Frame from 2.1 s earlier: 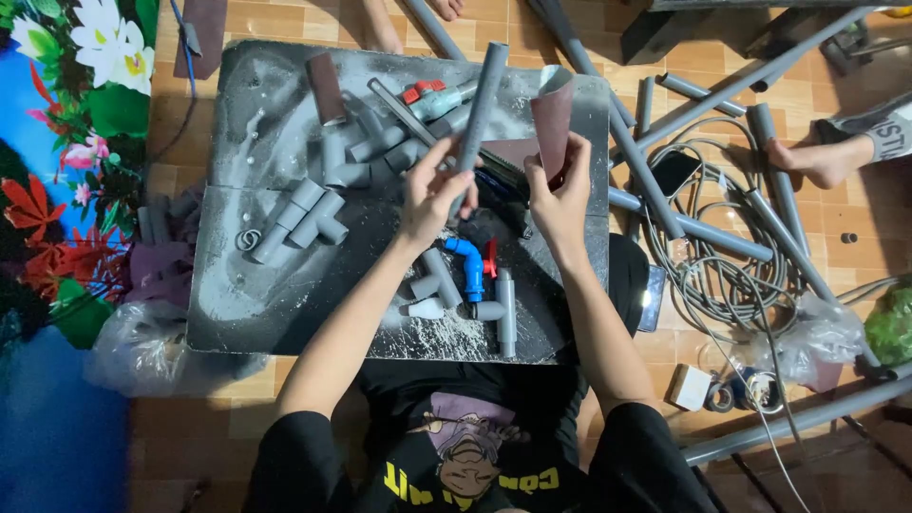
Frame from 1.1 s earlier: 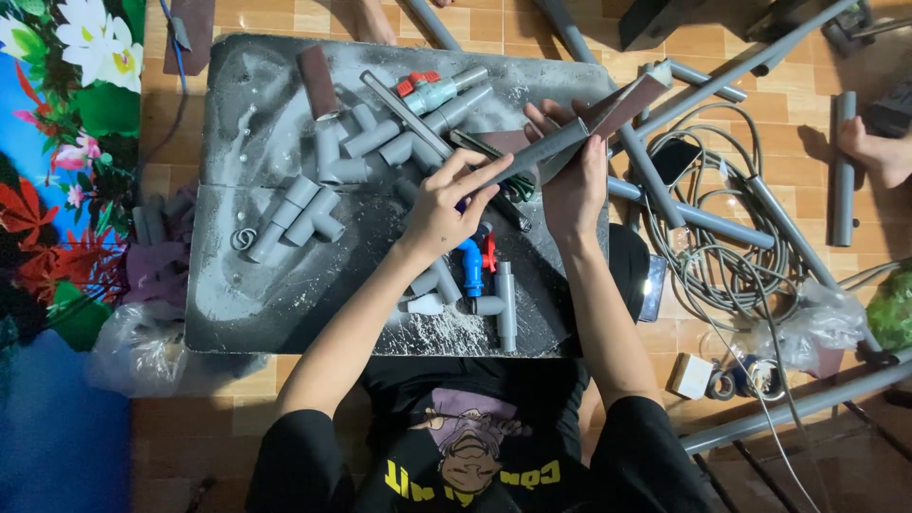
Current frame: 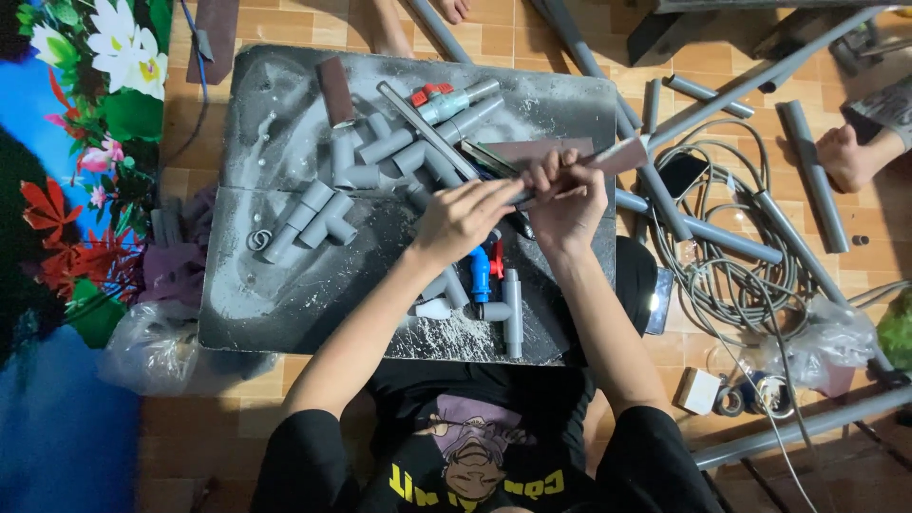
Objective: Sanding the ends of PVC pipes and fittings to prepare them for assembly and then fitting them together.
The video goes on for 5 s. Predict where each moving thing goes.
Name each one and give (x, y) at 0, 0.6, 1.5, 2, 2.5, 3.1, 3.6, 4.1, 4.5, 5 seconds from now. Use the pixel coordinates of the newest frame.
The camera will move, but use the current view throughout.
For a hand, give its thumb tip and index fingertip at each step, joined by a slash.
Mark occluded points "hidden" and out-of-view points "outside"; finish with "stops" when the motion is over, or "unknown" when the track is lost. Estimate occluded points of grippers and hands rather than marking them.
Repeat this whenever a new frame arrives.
short gray PVC pipe: (549, 181) (557, 173) (543, 182) (537, 184) (501, 126) (503, 120) (518, 135) (519, 139) (521, 141) (528, 143)
curled maroon sandpaper sheet: (596, 165) (596, 167) (575, 175) (570, 178) (522, 119) (520, 114) (535, 127) (535, 130) (540, 137) (546, 140)
left hand: (510, 197)/(521, 181) (515, 198)/(535, 183) (512, 200)/(519, 195) (510, 192)/(510, 188) (476, 166)/(472, 148) (484, 167)/(475, 147) (492, 176)/(488, 166) (482, 169)/(489, 170) (489, 177)/(484, 170) (476, 170)/(498, 171)
right hand: (579, 166)/(570, 168) (579, 152)/(571, 155) (569, 155)/(544, 176) (561, 158)/(542, 178) (527, 175)/(521, 142) (498, 180)/(501, 149) (495, 184)/(502, 149) (495, 180)/(504, 146) (488, 185)/(496, 164) (496, 178)/(502, 162)

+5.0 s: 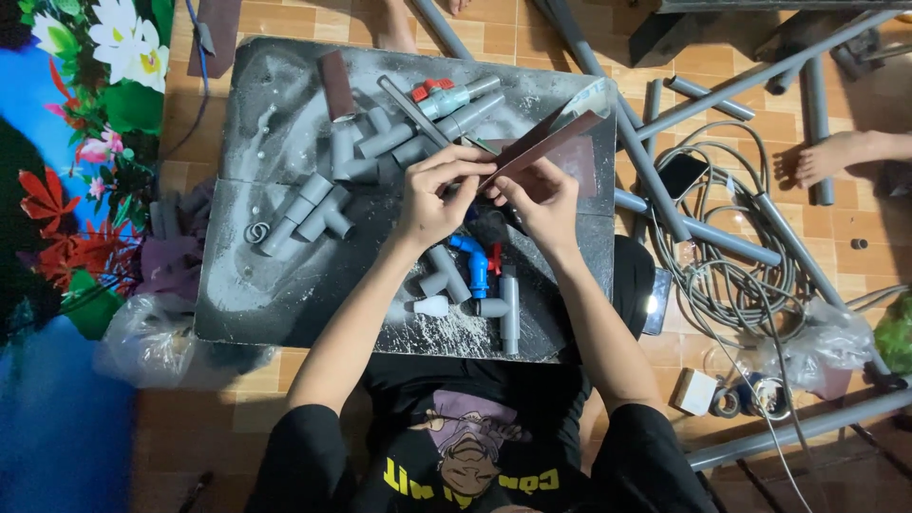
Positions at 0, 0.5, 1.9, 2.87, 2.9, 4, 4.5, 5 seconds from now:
short gray PVC pipe: (527, 143) (524, 140) (523, 150) (536, 155) (535, 155) (475, 176) (472, 171) (463, 171)
curled maroon sandpaper sheet: (544, 140) (538, 140) (539, 135) (558, 149) (557, 149) (504, 186) (490, 200) (480, 210)
left hand: (475, 168)/(497, 169) (479, 163)/(492, 154) (479, 171)/(490, 171) (493, 173)/(500, 165) (496, 173)/(502, 167) (493, 187)/(502, 184) (500, 190)/(499, 194) (485, 189)/(488, 202)
right hand: (494, 178)/(501, 161) (496, 181)/(497, 161) (496, 174)/(506, 162) (504, 169)/(508, 163) (504, 169)/(508, 164) (504, 173)/(500, 154) (484, 205)/(484, 192) (474, 219)/(484, 233)

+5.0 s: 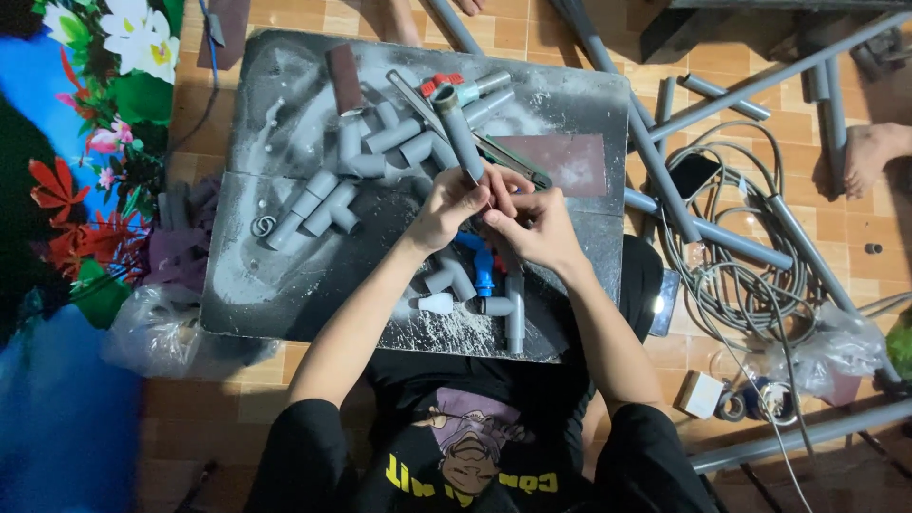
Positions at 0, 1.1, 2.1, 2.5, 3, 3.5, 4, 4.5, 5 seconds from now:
short gray PVC pipe: (472, 164) (446, 162) (473, 175) (477, 194) (466, 197) (470, 186) (475, 195) (477, 207) (477, 206)
curled maroon sandpaper sheet: (489, 204) (475, 187) (479, 188) (488, 201) (483, 213) (487, 194) (497, 204) (500, 215) (498, 224)
left hand: (495, 182)/(497, 195) (458, 151)/(464, 153) (507, 193)/(495, 209) (435, 126)/(439, 183) (450, 142)/(430, 191) (452, 138)/(447, 173) (457, 143)/(436, 194) (471, 171)/(453, 210) (480, 184)/(445, 203)
right hand: (483, 213)/(492, 227) (473, 201)/(487, 161) (484, 215)/(491, 186) (484, 200)/(497, 198) (477, 229)/(501, 232) (491, 202)/(499, 195) (491, 209)/(503, 203) (498, 202)/(505, 211) (494, 238)/(520, 253)

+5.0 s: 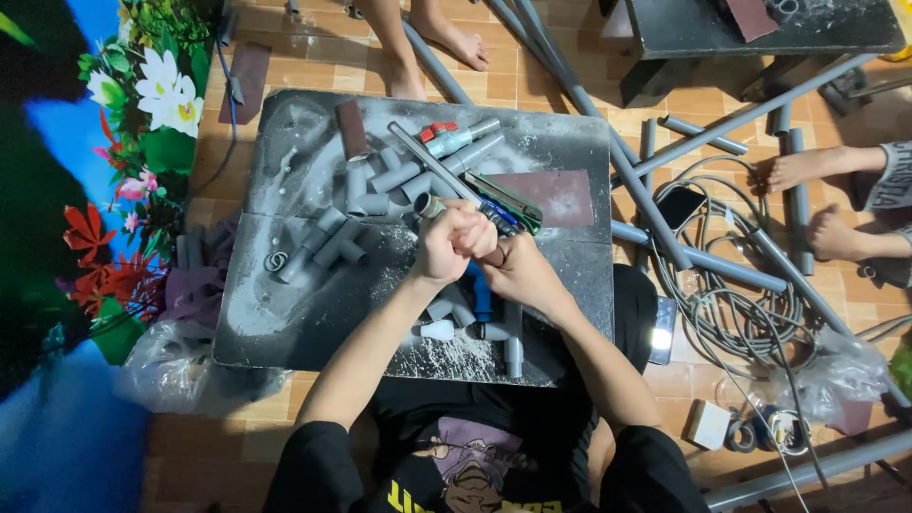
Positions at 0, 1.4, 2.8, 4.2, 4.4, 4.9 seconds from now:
short gray PVC pipe: (473, 239) (507, 213) (521, 238) (528, 232) (518, 226) (514, 190)
curled maroon sandpaper sheet: (493, 255) (517, 217) (503, 231) (504, 229) (501, 225) (511, 191)
left hand: (475, 219)/(444, 236) (435, 155)/(463, 156) (501, 195)/(496, 224) (515, 229)/(507, 221) (517, 228)/(509, 221) (488, 197)/(481, 192)
right hand: (491, 269)/(515, 282) (523, 223)/(535, 224) (494, 234)/(515, 243) (502, 234)/(514, 230) (507, 232)/(512, 220) (630, 251)/(650, 196)

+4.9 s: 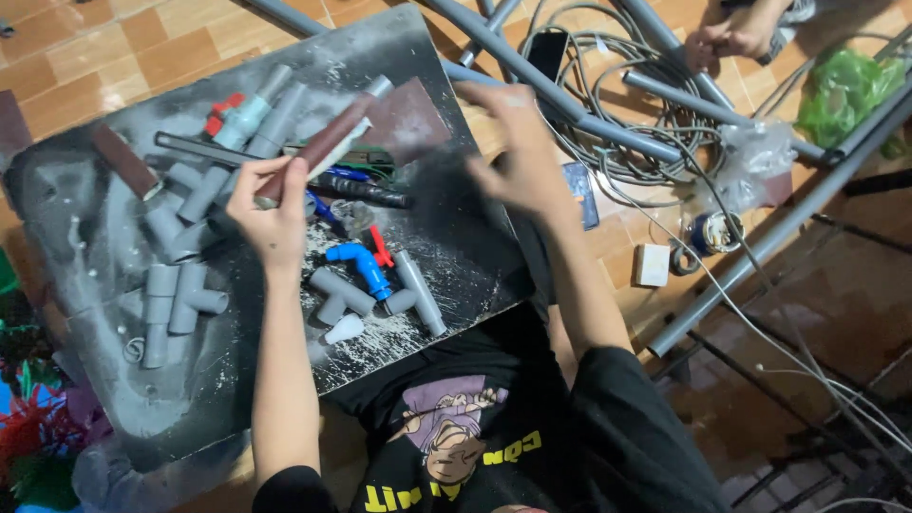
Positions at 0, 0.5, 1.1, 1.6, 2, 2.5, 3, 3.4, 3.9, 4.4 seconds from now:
short gray PVC pipe: (325, 143) (312, 131) (317, 130) (305, 124) (267, 98) (343, 125) (351, 115) (337, 131) (324, 144) (318, 147)
curled maroon sandpaper sheet: (322, 145) (312, 135) (318, 132) (309, 126) (262, 119) (334, 134) (382, 105) (349, 125) (337, 133) (327, 129)
left hand: (298, 167)/(289, 164) (279, 161)/(279, 170) (284, 159)/(284, 168) (273, 162)/(277, 167) (233, 175)/(270, 167) (266, 162)/(271, 139) (256, 165)/(236, 144) (294, 168)/(263, 148) (304, 171)/(280, 148) (279, 175)/(283, 164)
right hand: (477, 158)/(462, 88) (567, 232)/(596, 203) (561, 226)/(579, 196) (585, 232)/(582, 224) (497, 200)/(493, 184) (316, 151)/(301, 138) (368, 105)/(359, 91) (336, 125)/(324, 108) (321, 145)/(310, 126) (327, 158)/(324, 148)

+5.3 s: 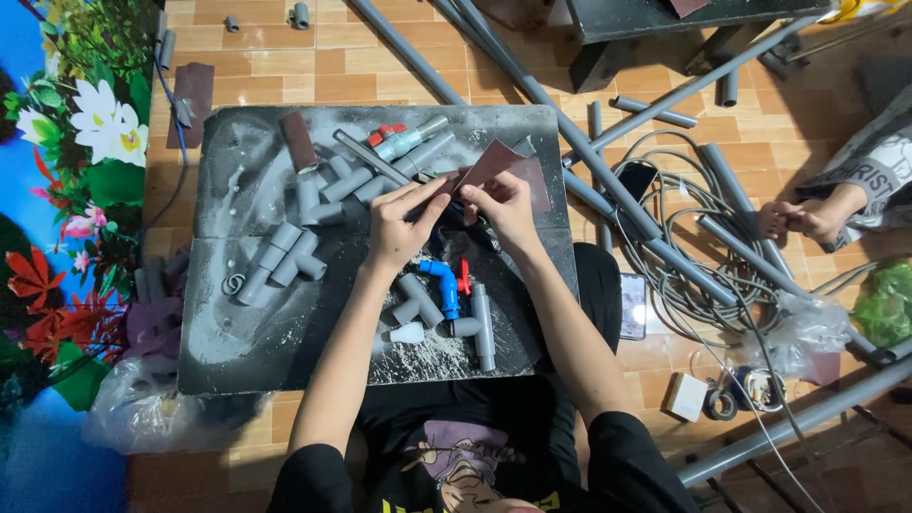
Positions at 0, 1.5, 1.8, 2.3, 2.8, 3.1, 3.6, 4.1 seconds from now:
short gray PVC pipe: (463, 180) (468, 175) (472, 173) (466, 171) (475, 177) (483, 182) (484, 196) (487, 189)
curled maroon sandpaper sheet: (482, 170) (475, 170) (479, 167) (478, 164) (494, 167) (499, 172) (505, 184) (506, 176)
left hand: (445, 192)/(448, 177) (458, 192)/(447, 170) (457, 192)/(447, 166) (445, 185)/(438, 165) (452, 190)/(450, 176) (459, 195)/(455, 182) (460, 213)/(465, 200) (465, 199)/(464, 185)
right hand: (463, 190)/(467, 188) (465, 178)/(466, 175) (475, 171)/(473, 172) (473, 172)/(476, 176) (471, 173)/(479, 183) (470, 177)/(478, 188) (473, 173)/(481, 193) (483, 161)/(481, 177)

